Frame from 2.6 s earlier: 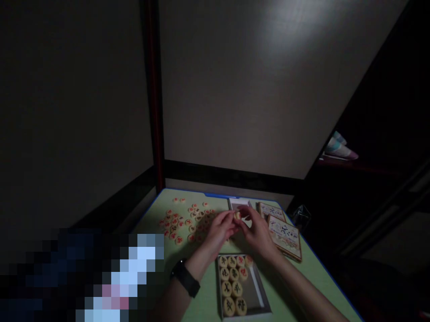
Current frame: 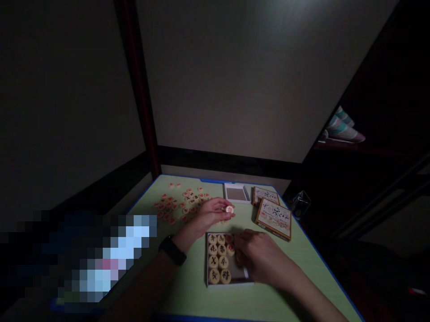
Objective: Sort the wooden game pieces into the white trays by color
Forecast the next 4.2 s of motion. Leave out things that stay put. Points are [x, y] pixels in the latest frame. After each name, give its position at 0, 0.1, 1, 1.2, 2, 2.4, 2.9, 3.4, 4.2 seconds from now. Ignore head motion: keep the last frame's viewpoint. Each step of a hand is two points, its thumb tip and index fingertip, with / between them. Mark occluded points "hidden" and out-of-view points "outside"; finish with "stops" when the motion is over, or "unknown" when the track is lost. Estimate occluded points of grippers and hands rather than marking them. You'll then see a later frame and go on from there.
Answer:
round wooden piece with red character: [229, 209] [229, 209] [230, 210] [230, 210] [242, 238] [239, 249] stops
left hand: [234, 216]/[230, 206] [234, 216]/[230, 207] [237, 218]/[231, 208] [237, 220]/[231, 209] [236, 230]/[236, 214] [220, 196]/[219, 198] [208, 190]/[206, 190] [209, 216]/[207, 213] [189, 196]/[193, 195]
right hand: [243, 256]/[233, 250] [242, 256]/[233, 253] [243, 259]/[236, 253] [242, 252]/[237, 250] [241, 245]/[237, 240] [247, 254]/[236, 249] [245, 253]/[236, 247] [248, 229]/[242, 229] [246, 226]/[241, 229]

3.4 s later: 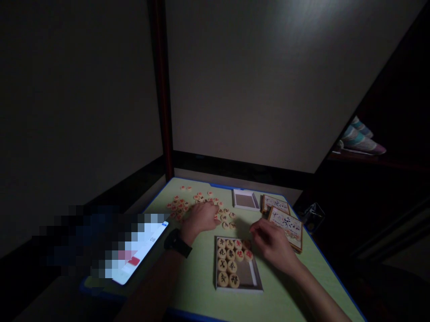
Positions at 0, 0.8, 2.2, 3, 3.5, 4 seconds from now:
round wooden piece with red character: hidden hidden [219, 202] [255, 218] [252, 228] [249, 235]
round wooden piece with red character: hidden hidden hidden [240, 221] [246, 228] [246, 229]
left hand: [218, 220]/[216, 218] [199, 199]/[203, 198] [218, 204]/[221, 203] [239, 225]/[248, 219] [245, 235]/[248, 226] [253, 241]/[246, 226]
right hand: [257, 235]/[251, 235] [255, 233]/[250, 235] [249, 223]/[246, 222] [257, 217]/[251, 212] [248, 227]/[248, 225] [252, 231]/[251, 226]

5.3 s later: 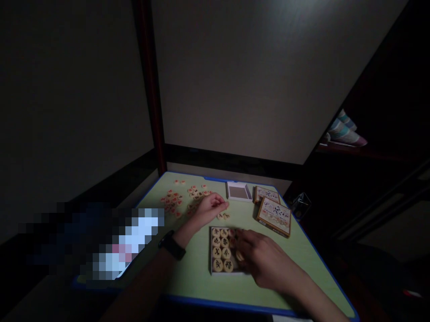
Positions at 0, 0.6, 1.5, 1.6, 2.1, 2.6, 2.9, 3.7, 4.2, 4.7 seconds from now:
right hand: [244, 259]/[230, 247] [242, 256]/[237, 250] [239, 259]/[227, 244] [239, 258]/[226, 243] [243, 257]/[231, 245] [247, 258]/[235, 253] [248, 260]/[230, 251] [239, 256]/[228, 254] [241, 258]/[230, 260] [241, 261]/[237, 253]

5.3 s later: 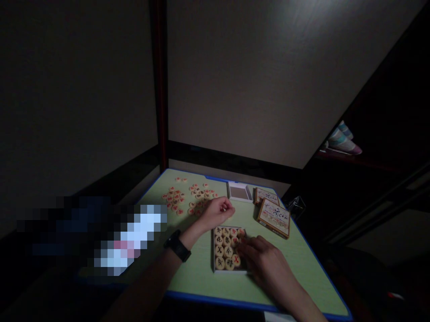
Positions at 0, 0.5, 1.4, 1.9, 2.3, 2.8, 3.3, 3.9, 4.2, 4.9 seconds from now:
left hand: [234, 211]/[232, 212] [235, 211]/[231, 212] [236, 212]/[232, 212] [236, 212]/[232, 212] [236, 212]/[232, 212] [235, 212]/[232, 212] [232, 209]/[228, 210] [188, 197]/[193, 197] [170, 201]/[173, 204] [178, 200]/[184, 202]
right hand: [246, 255]/[235, 247] [247, 257]/[242, 260] [242, 256]/[236, 259] [243, 254]/[238, 259] [242, 256]/[232, 254] [241, 255]/[229, 250] [246, 225]/[244, 227] [249, 214]/[241, 213] stops

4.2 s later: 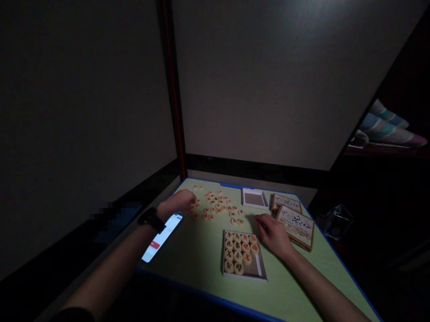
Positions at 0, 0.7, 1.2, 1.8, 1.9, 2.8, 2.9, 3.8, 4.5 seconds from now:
round wooden piece with red character: hidden hidden [238, 216] [244, 229] [245, 230] [260, 260] [259, 260] hidden [256, 259]
left hand: [187, 206]/[190, 209] [195, 205]/[200, 207] [240, 222]/[243, 215] [247, 236]/[248, 221] [246, 236]/[248, 222] [246, 219]/[245, 218] [244, 217]/[244, 217] [245, 216]/[245, 219] [193, 214]/[198, 215]
right hand: [258, 221]/[252, 221] [260, 221]/[253, 220] [254, 225]/[250, 215] [252, 233]/[243, 226] [249, 234]/[242, 228] [262, 267]/[252, 249] [264, 268]/[252, 247] [261, 266]/[254, 257] [263, 237]/[260, 235]

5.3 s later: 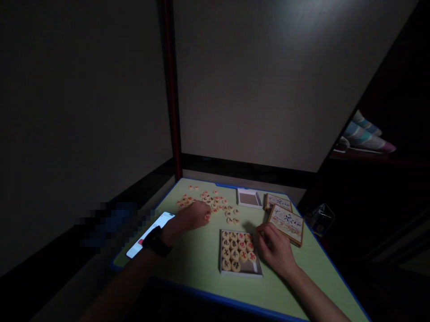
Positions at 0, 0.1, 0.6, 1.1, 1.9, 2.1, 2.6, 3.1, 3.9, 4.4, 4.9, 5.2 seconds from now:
round wooden piece with red character: [208, 217] [224, 226] [254, 260] [253, 256] stops
round wooden piece with red character: hidden hidden hidden hidden hidden hidden hidden [231, 211] [249, 215] [248, 216] [247, 223] hidden
round wooden piece with red character: hidden hidden hidden hidden hidden hidden hidden hidden [234, 211] [236, 209] [245, 219] [243, 221]
left hand: [204, 219]/[207, 220] [221, 228]/[225, 230] [255, 260]/[256, 260] [235, 237]/[237, 235] [191, 213]/[196, 216] [197, 214]/[201, 215] [199, 215]/[204, 217] [230, 215]/[233, 209] [242, 213]/[234, 211] [238, 207]/[238, 207] [244, 217]/[244, 215] [246, 222]/[244, 218]
right hand: [260, 234]/[256, 235] [260, 234]/[256, 234] [262, 234]/[257, 234] [261, 234]/[257, 235] [260, 235]/[257, 235] [260, 235]/[257, 236] [260, 235]/[257, 236] [261, 232]/[256, 231] [246, 217]/[245, 211] [243, 219]/[244, 213] [244, 222]/[243, 217] [244, 224]/[243, 219]

